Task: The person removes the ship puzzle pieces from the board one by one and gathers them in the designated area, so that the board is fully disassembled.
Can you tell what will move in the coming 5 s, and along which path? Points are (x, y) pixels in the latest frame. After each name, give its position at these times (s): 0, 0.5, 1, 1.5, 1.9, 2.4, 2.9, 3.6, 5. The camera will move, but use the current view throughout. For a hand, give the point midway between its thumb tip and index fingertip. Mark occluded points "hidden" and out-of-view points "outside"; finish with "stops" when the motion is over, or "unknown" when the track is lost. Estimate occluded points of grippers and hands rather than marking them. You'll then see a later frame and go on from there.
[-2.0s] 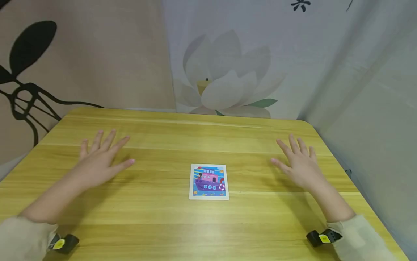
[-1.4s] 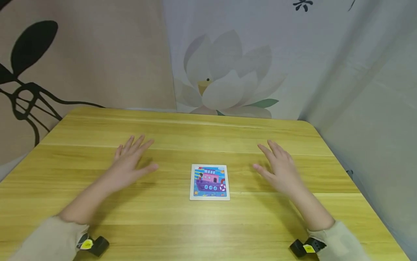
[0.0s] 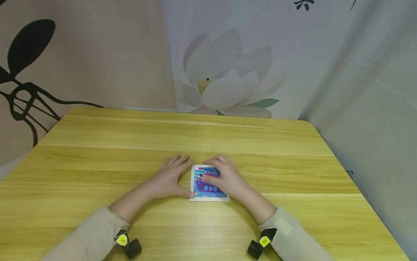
striped puzzle piece with red and white corner: (199, 173) (200, 172) (200, 173) (200, 172) (200, 172) (200, 172) (199, 171) (200, 170) (237, 164)
right hand: (198, 170) (195, 172) (195, 173) (195, 173) (195, 173) (195, 172) (195, 172) (197, 168) (233, 162)

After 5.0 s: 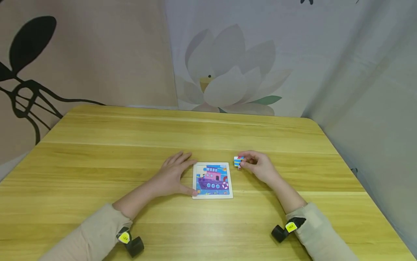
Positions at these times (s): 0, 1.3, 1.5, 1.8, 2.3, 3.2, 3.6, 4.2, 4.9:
right hand: (235, 160) (232, 161) (227, 162) (220, 166) (208, 168) (202, 171) (202, 171) (202, 170) (206, 166)

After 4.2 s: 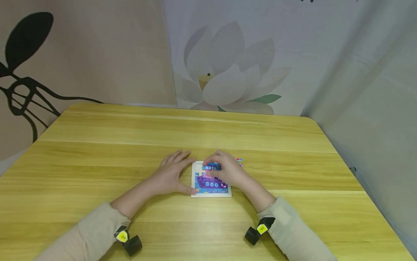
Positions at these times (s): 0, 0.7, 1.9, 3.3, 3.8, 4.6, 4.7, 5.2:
puzzle piece with ship cabin windows: (210, 167) (210, 167) (223, 164) (252, 163) stops
right hand: (201, 169) (205, 165) (221, 162) (249, 159) (248, 160) (247, 160) (248, 158) (244, 155)

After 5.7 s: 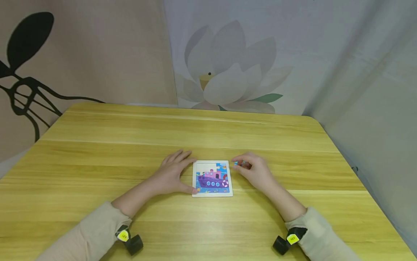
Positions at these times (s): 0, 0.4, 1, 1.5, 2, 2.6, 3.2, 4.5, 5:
blue sky corner puzzle piece: (222, 167) (222, 167) (222, 169) (222, 167) (222, 167) (222, 167) (223, 164) (255, 160) (263, 159)
right hand: (228, 164) (220, 169) (214, 172) (215, 172) (214, 173) (214, 168) (218, 163) (251, 158) (258, 157)

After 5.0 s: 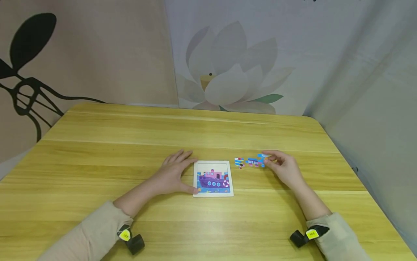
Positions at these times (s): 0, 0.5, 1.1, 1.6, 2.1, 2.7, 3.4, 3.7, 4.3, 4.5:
right hand: (259, 157) (265, 158) (263, 160) (263, 161) (260, 154) (239, 162) (217, 171) (209, 175) (202, 178) (201, 178)

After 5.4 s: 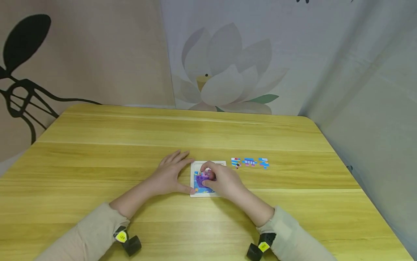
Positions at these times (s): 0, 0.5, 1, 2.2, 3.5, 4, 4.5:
purple ship bow puzzle piece: (201, 177) (201, 177) (201, 177) (227, 174) (238, 175) stops
right hand: (198, 178) (201, 175) (201, 175) (226, 171) (236, 172) (237, 173) (232, 169)

